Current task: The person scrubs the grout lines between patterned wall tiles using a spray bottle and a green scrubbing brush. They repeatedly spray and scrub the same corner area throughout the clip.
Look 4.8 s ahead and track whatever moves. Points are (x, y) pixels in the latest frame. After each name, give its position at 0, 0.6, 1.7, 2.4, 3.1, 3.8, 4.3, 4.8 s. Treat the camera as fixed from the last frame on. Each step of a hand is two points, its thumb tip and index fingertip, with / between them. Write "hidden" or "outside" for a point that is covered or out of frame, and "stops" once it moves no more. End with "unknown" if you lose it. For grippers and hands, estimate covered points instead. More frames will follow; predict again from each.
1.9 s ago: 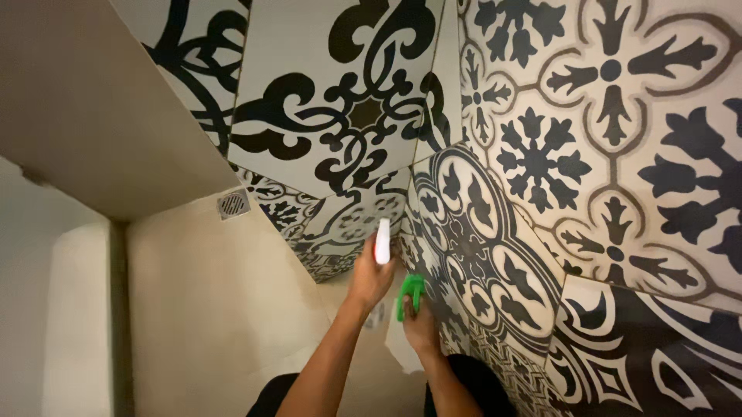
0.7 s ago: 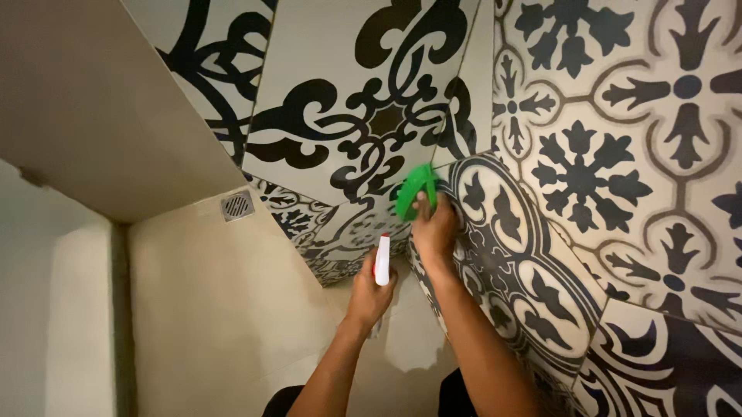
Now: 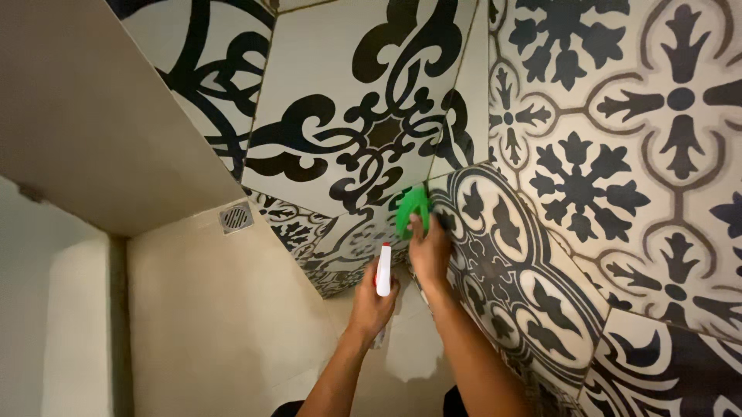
white spray bottle with red nozzle: (384, 272) (385, 273) (387, 274) (389, 274) (385, 273) (375, 272) (367, 270) (363, 270)
green scrubbing brush: (412, 210) (413, 211) (415, 202) (406, 222) (402, 220) (392, 208) (388, 211) (377, 215)
left hand: (397, 283)/(386, 259) (400, 287)/(389, 259) (402, 287)/(392, 259) (403, 287)/(392, 260) (399, 284)/(388, 257) (389, 284)/(376, 257) (382, 283)/(369, 257) (378, 281)/(363, 256)
right hand: (418, 214)/(416, 226) (417, 217)/(418, 228) (417, 207)/(417, 219) (406, 227)/(407, 238) (403, 228)/(407, 238) (394, 214)/(395, 225) (391, 219)/(392, 226) (381, 223)/(380, 233)

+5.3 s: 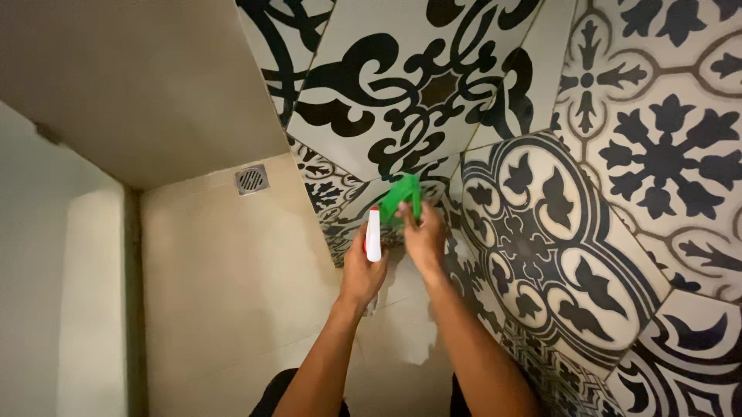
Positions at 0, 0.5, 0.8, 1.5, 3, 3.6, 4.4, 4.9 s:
white spray bottle with red nozzle: (373, 237) (350, 236) (344, 238) (341, 250) (302, 253) (302, 249) stops
green scrubbing brush: (401, 196) (381, 203) (368, 206) (382, 251) (340, 229) (338, 228) (340, 205) (337, 214)
left hand: (389, 250)/(373, 222) (366, 247)/(351, 223) (360, 251)/(344, 224) (358, 258)/(344, 237) (316, 254)/(301, 239) (317, 250)/(302, 236) (326, 254)/(310, 234) (326, 251)/(311, 232)
right hand: (398, 203)/(400, 211) (384, 214)/(384, 221) (371, 214)/(371, 226) (381, 249)/(383, 259) (332, 246)/(344, 248) (331, 243)/(341, 245) (337, 216)/(340, 224) (336, 225)/(338, 231)

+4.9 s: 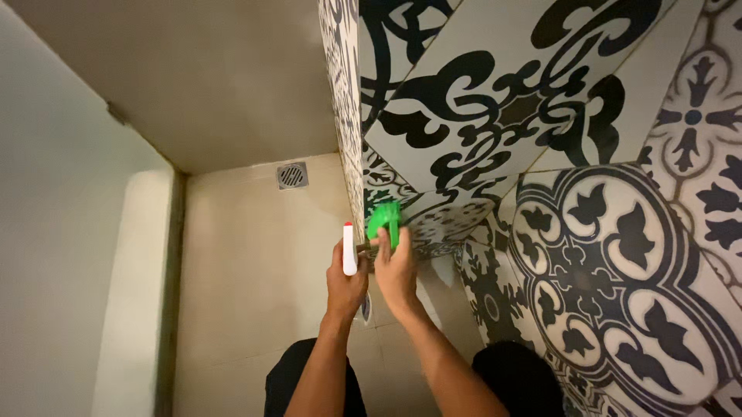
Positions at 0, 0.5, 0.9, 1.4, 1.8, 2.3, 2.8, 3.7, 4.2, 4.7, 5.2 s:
white spray bottle with red nozzle: (349, 251) (347, 252) (348, 251) (359, 253) (364, 252) (372, 254) (380, 257) (390, 260) (393, 257) (401, 257) (408, 257)
green scrubbing brush: (384, 220) (382, 227) (381, 238) (391, 236) (393, 218) (408, 218) (420, 214) (421, 233) (421, 232) (423, 230) (436, 221)
left hand: (367, 256)/(354, 235) (364, 257)/(352, 235) (366, 260)/(352, 236) (375, 263)/(360, 237) (378, 260)/(365, 237) (385, 263)/(374, 238) (392, 267)/(383, 241) (403, 273)/(394, 246) (409, 269)/(400, 243) (414, 270)/(406, 250) (421, 266)/(412, 243)
right hand: (382, 231)/(383, 237) (372, 238)/(377, 244) (372, 250)/(378, 258) (384, 248)/(389, 255) (386, 233)/(387, 241) (402, 228)/(405, 238) (416, 226)/(418, 233) (415, 245)/(416, 250) (414, 244)/(417, 249) (413, 244)/(421, 249) (432, 231)/(436, 235)

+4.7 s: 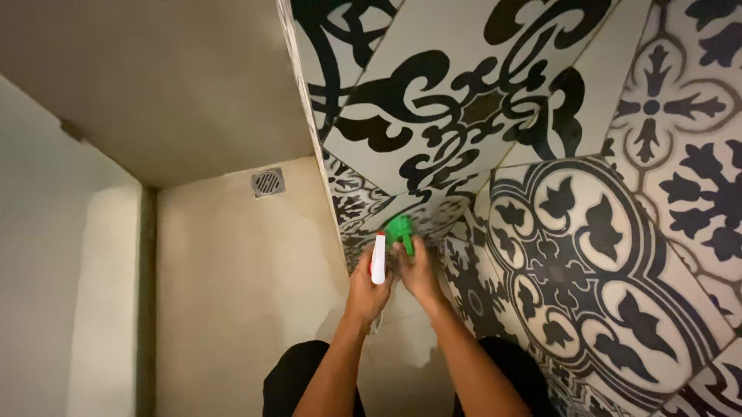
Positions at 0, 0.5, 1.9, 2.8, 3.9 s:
white spray bottle with red nozzle: (378, 261) (385, 260) (387, 260) (391, 263) (398, 265)
green scrubbing brush: (399, 232) (410, 222) (408, 217) (421, 223) (455, 209)
left hand: (392, 272)/(383, 252) (399, 268)/(389, 245) (403, 267)/(389, 245) (407, 268)/(392, 247) (414, 273)/(399, 247)
right hand: (389, 246)/(398, 251) (407, 232)/(411, 236) (404, 235)/(405, 238) (431, 235)/(417, 242) (465, 218)/(457, 228)

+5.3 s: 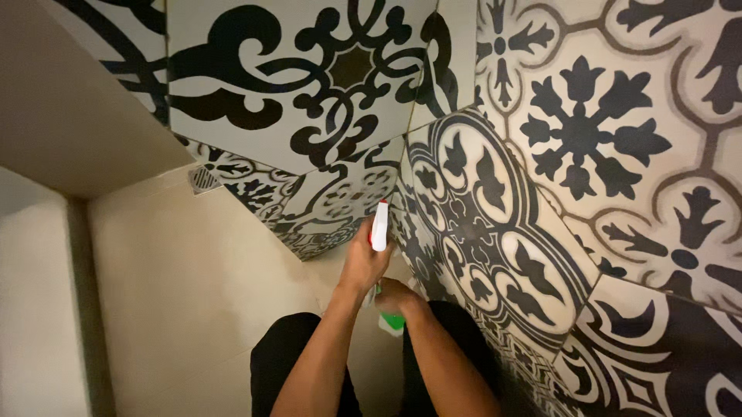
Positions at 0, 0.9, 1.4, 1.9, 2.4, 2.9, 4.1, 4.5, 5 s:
white spray bottle with red nozzle: (379, 228) (352, 239) (353, 241) (352, 242) (348, 243) (346, 244) (345, 244) stops
green scrubbing brush: (393, 320) (383, 178) (387, 166) (387, 166) (386, 164) (377, 175) (381, 181) (380, 170) (379, 171)
left hand: (394, 242)/(382, 219) (363, 255)/(352, 234) (365, 254)/(355, 230) (364, 255)/(353, 232) (362, 257)/(351, 231) (358, 259)/(348, 231) (358, 255)/(347, 229) stops
right hand: (373, 303)/(376, 297) (390, 186)/(396, 190) (395, 172)/(388, 179) (394, 173)/(390, 181) (388, 175)/(385, 183) (380, 181)/(381, 189) (388, 191)/(385, 196) (384, 179)/(383, 186) (387, 179)/(383, 184)

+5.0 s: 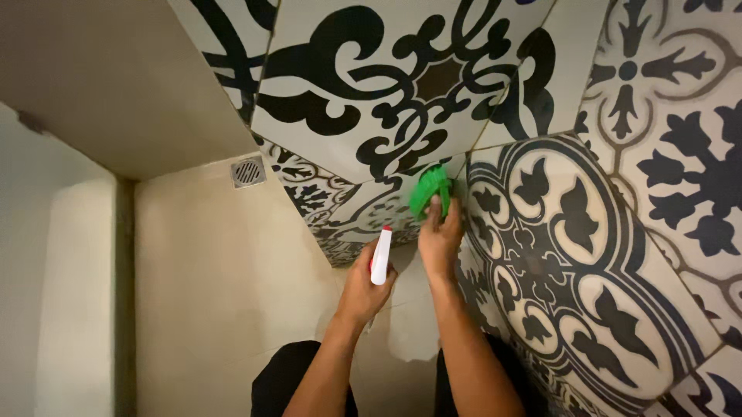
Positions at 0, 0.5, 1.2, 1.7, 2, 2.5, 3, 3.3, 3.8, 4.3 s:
white spray bottle with red nozzle: (380, 258) (374, 258) (366, 255) (364, 257) (361, 257) (342, 257) (297, 270) (270, 293) (298, 268) (355, 261)
green scrubbing brush: (430, 189) (420, 196) (400, 218) (394, 218) (393, 211) (376, 222) (335, 240) (321, 235) (370, 221) (457, 228)
left hand: (394, 274)/(384, 241) (386, 273)/(375, 241) (380, 272)/(368, 240) (377, 274)/(365, 243) (375, 271)/(363, 242) (355, 272)/(343, 244) (311, 276)/(296, 253) (287, 293)/(270, 271) (318, 284)/(300, 228) (357, 284)/(355, 262)
right hand: (438, 199)/(432, 203) (423, 199)/(419, 207) (405, 223)/(401, 228) (401, 225)/(394, 234) (395, 219)/(391, 226) (379, 230)/(374, 239) (328, 252)/(333, 261) (316, 245)/(322, 255) (362, 239)/(369, 247) (458, 248)/(459, 256)

